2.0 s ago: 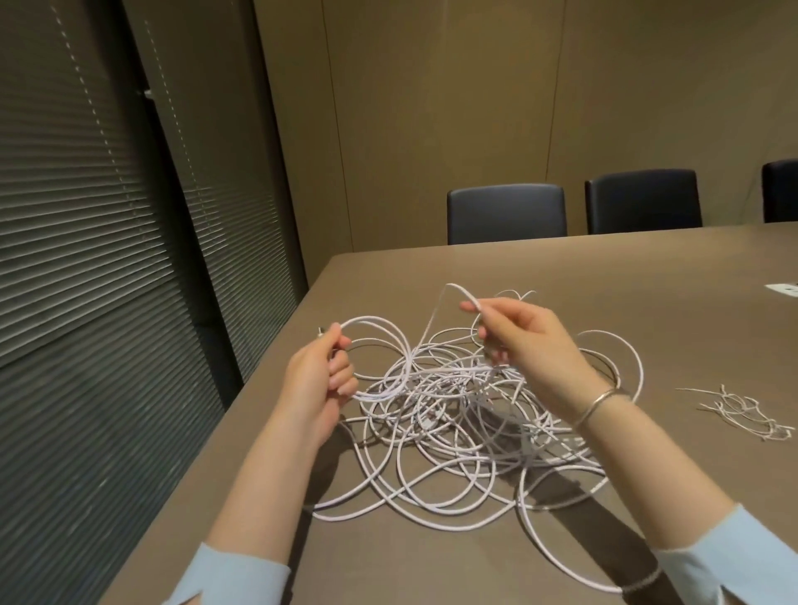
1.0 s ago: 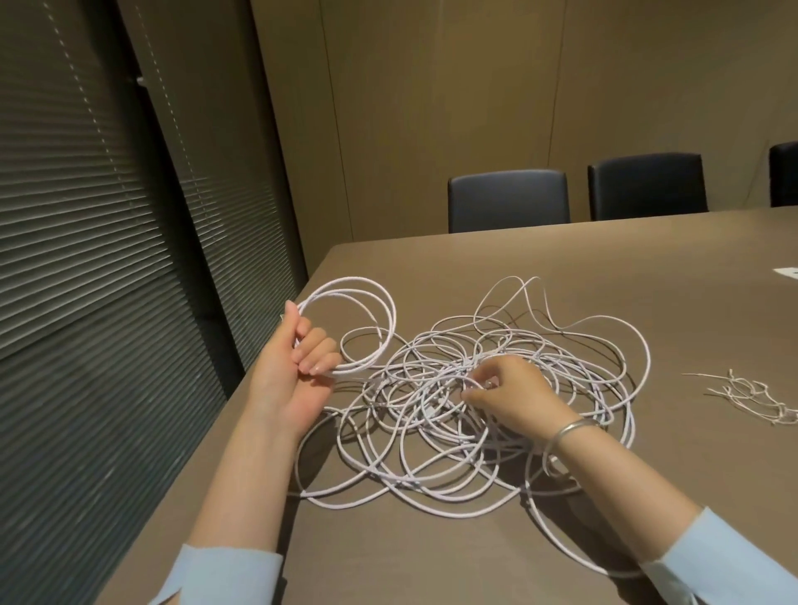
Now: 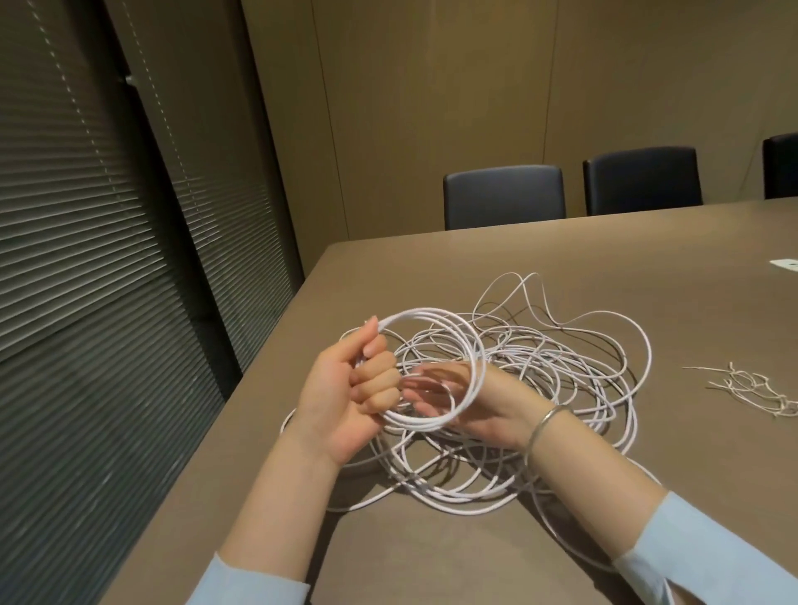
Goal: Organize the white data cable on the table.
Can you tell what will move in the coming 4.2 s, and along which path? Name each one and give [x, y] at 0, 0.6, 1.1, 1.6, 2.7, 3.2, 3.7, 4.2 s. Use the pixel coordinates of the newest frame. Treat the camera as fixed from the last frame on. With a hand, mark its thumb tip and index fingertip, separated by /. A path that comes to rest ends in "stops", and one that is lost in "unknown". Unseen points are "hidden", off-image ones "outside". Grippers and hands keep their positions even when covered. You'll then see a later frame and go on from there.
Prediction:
white data cable: [449, 380] [451, 403] [435, 394] [421, 376] [429, 396] [439, 397] [463, 320] [429, 311]
left hand: [379, 324]/[364, 356] [423, 388]/[417, 386] [420, 371]/[404, 380] [341, 327]/[342, 356] [409, 367]/[411, 360] [403, 353]/[396, 369] [411, 279]/[381, 294] [375, 280]/[368, 286]
right hand: [420, 368]/[407, 376] [463, 381]/[437, 343] [436, 361]/[434, 369] [450, 362]/[470, 373] [442, 356]/[439, 360] [463, 323]/[430, 337] [365, 467]/[351, 435] [350, 447]/[346, 437]

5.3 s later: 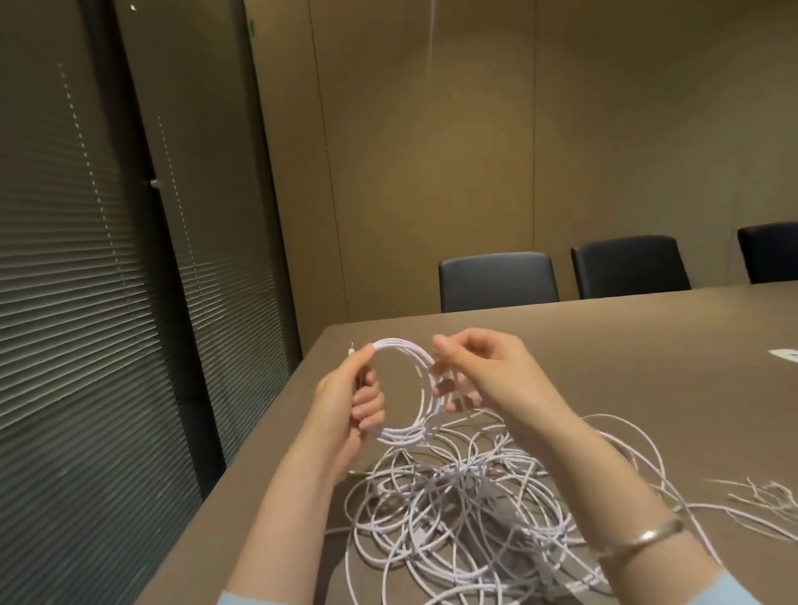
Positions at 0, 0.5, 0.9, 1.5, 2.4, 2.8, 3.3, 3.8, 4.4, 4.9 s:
white data cable: [418, 405] [444, 413] [407, 412] [423, 422] [423, 439] [367, 420] [317, 421] [392, 412] [410, 408] [421, 415]
left hand: [374, 347]/[365, 381] [426, 345]/[431, 389] [341, 342]/[336, 385] [366, 357]/[340, 388] [395, 361]/[398, 384] [298, 358]/[308, 376] [242, 366]/[255, 386] [331, 343]/[336, 372] [351, 333]/[339, 389] [371, 340]/[352, 392]
right hand: [433, 337]/[432, 359] [438, 359]/[432, 375] [462, 475]/[454, 465] [439, 397]/[438, 383] [420, 380]/[425, 361] [454, 561]/[459, 565] [528, 422]/[531, 443] [425, 381]/[426, 399] [395, 427]/[420, 457] [405, 398]/[445, 370]

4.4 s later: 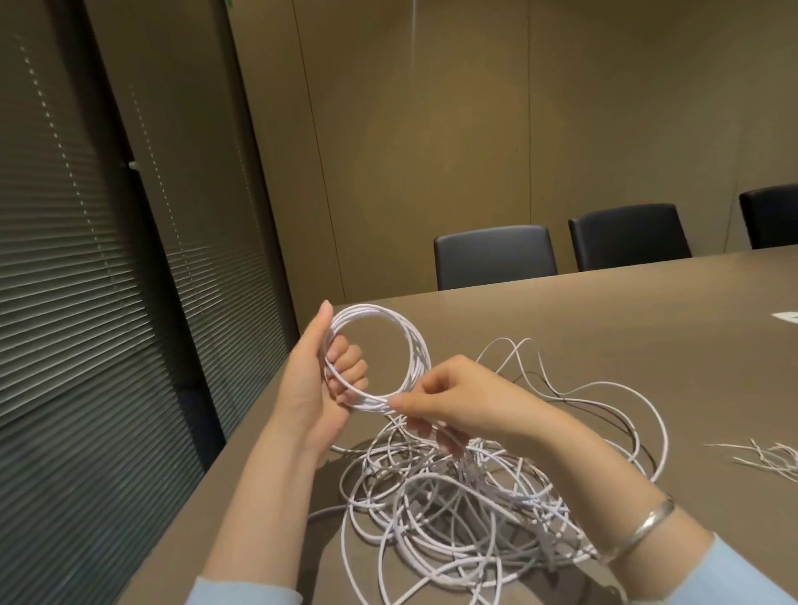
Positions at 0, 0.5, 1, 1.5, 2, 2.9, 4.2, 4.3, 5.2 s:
white data cable: [399, 380] [412, 388] [407, 396] [342, 371] [327, 377] [412, 378] [311, 367] [321, 373] [408, 390]
left hand: [334, 304]/[324, 363] [356, 311]/[337, 366] [350, 315]/[351, 357] [242, 317]/[260, 351] [229, 319]/[244, 356] [401, 314]/[395, 354] [213, 324]/[216, 362] [229, 322]/[230, 362] [403, 320]/[431, 327]
right hand: [383, 400]/[411, 430] [395, 371]/[438, 341] [400, 375]/[405, 369] [453, 420]/[474, 425] [495, 341]/[497, 364] [384, 362]/[414, 340] [527, 332]/[530, 359] [511, 333]/[518, 344] [417, 326]/[404, 330]

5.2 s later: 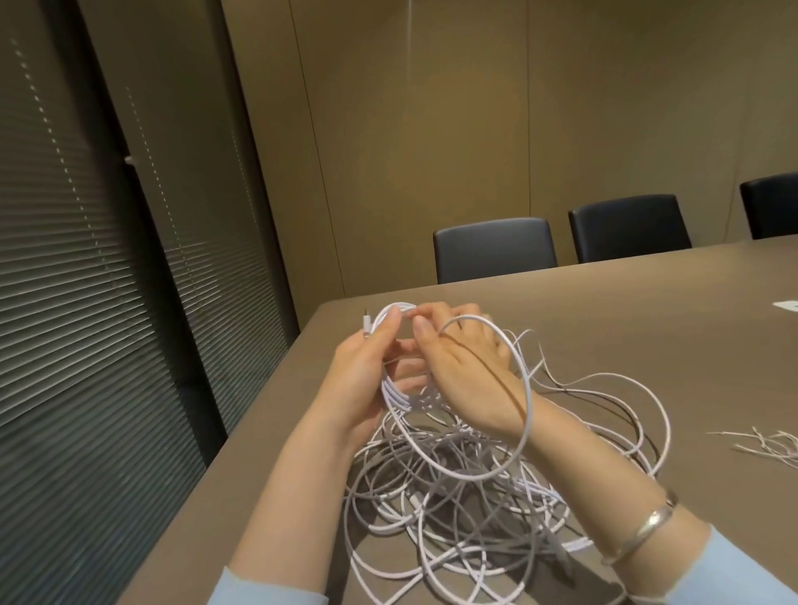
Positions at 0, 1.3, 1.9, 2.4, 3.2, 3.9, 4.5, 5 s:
white data cable: [409, 380] [442, 390] [342, 369] [337, 382] [410, 381] [381, 363] [344, 364] [353, 373]
left hand: [404, 311]/[432, 318] [386, 301]/[387, 343] [250, 308]/[255, 341] [251, 317]/[255, 349] [400, 348]/[390, 343] [340, 305]/[339, 317] [299, 316]/[293, 326] [313, 325]/[309, 334]
right hand: [418, 316]/[405, 321] [437, 295]/[452, 292] [455, 371]/[477, 389] [544, 307]/[557, 327] [422, 354]/[434, 351] [412, 417]/[420, 423] [529, 332]/[544, 335] [416, 360]/[464, 230]

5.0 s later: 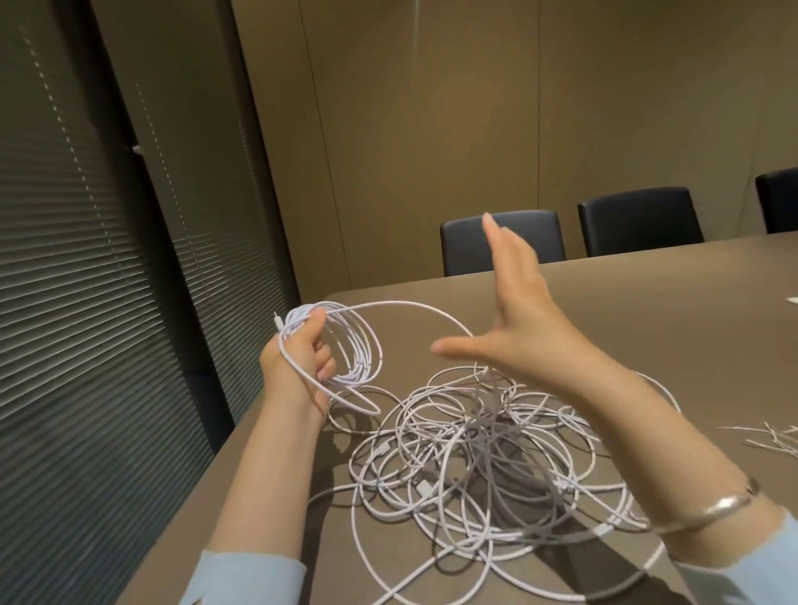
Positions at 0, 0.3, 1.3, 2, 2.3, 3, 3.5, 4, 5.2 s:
white data cable: [362, 362] [357, 353] [403, 349] [423, 364] [432, 380] [431, 378] [421, 374] [348, 358] [395, 357]
left hand: [322, 314]/[318, 322] [344, 306]/[342, 311] [375, 322]/[367, 306] [385, 292]/[353, 343] [397, 289]/[378, 343] [391, 283]/[396, 340] [371, 292]/[362, 330] [262, 300]/[268, 333] [340, 271]/[340, 326]
right hand: [426, 349]/[476, 218] [332, 445]/[342, 377] [448, 290]/[440, 321] [448, 295]/[462, 306] [447, 294]/[424, 322] [458, 278]/[448, 333] [425, 306]/[407, 336] [473, 356]/[484, 363] [414, 374]/[419, 363]

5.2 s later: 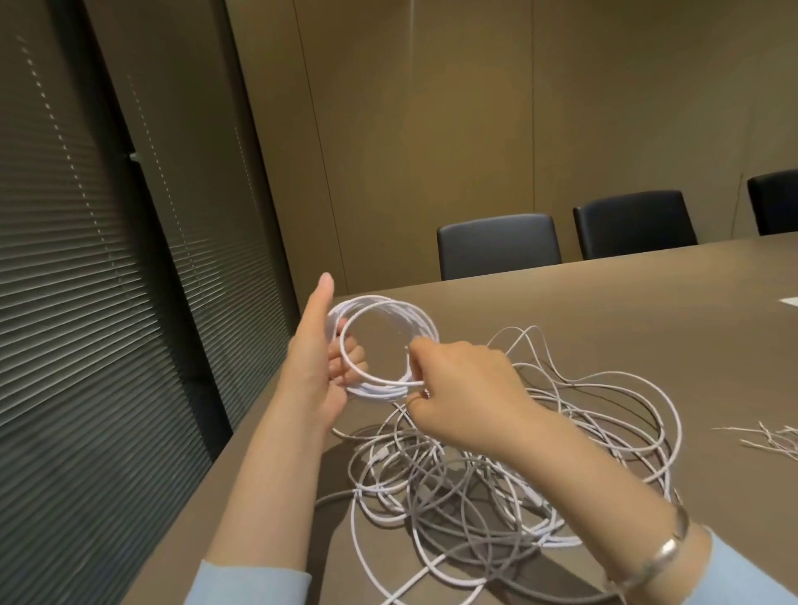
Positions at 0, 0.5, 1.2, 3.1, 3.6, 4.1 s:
white data cable: [393, 362] [388, 349] [330, 366] [406, 379] [439, 355] [440, 364]
left hand: [337, 277]/[338, 332] [313, 287]/[316, 324] [250, 312]/[250, 345] [365, 295]/[352, 346] [493, 339]/[460, 361] [433, 348]/[437, 362]
right hand: [412, 379]/[416, 368] [421, 380]/[430, 371] [505, 343]/[513, 358] [430, 381]/[425, 360] [451, 371]/[453, 367] [448, 371]/[453, 346]

